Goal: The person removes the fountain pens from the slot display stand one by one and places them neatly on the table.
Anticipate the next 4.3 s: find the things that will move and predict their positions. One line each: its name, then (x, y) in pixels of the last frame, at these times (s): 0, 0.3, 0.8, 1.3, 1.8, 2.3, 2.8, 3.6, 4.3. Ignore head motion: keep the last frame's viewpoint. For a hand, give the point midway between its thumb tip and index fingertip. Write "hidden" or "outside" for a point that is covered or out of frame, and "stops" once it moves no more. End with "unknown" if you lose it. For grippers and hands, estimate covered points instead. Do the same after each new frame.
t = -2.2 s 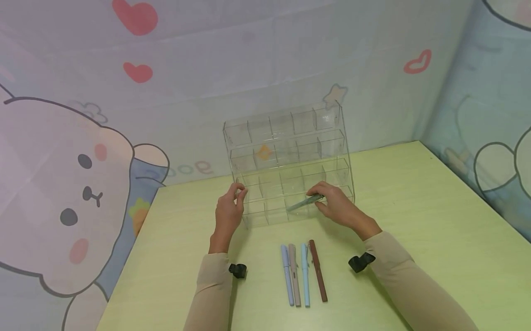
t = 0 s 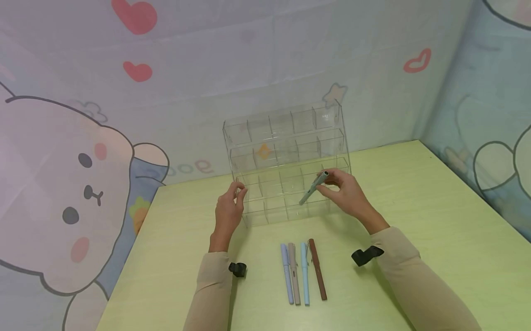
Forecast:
green fountain pen: (314, 188) (317, 183) (321, 180) (325, 178) (326, 179) (326, 180) (327, 183) (330, 198) (346, 228)
right hand: (312, 181) (318, 174) (323, 165) (326, 163) (326, 162) (326, 163) (325, 164) (322, 176) (327, 205)

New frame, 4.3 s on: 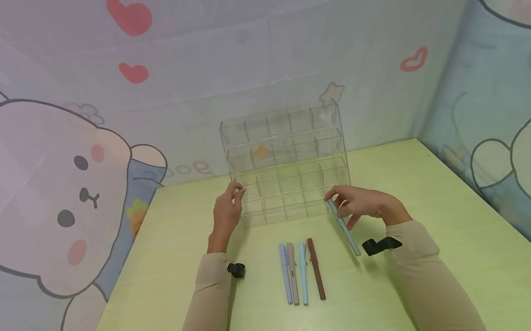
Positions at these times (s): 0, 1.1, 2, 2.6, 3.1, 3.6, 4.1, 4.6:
green fountain pen: (344, 227) (336, 246) (327, 259) (325, 260) (325, 262) (325, 264) stops
right hand: (325, 205) (323, 220) (316, 231) (314, 234) (313, 237) stops

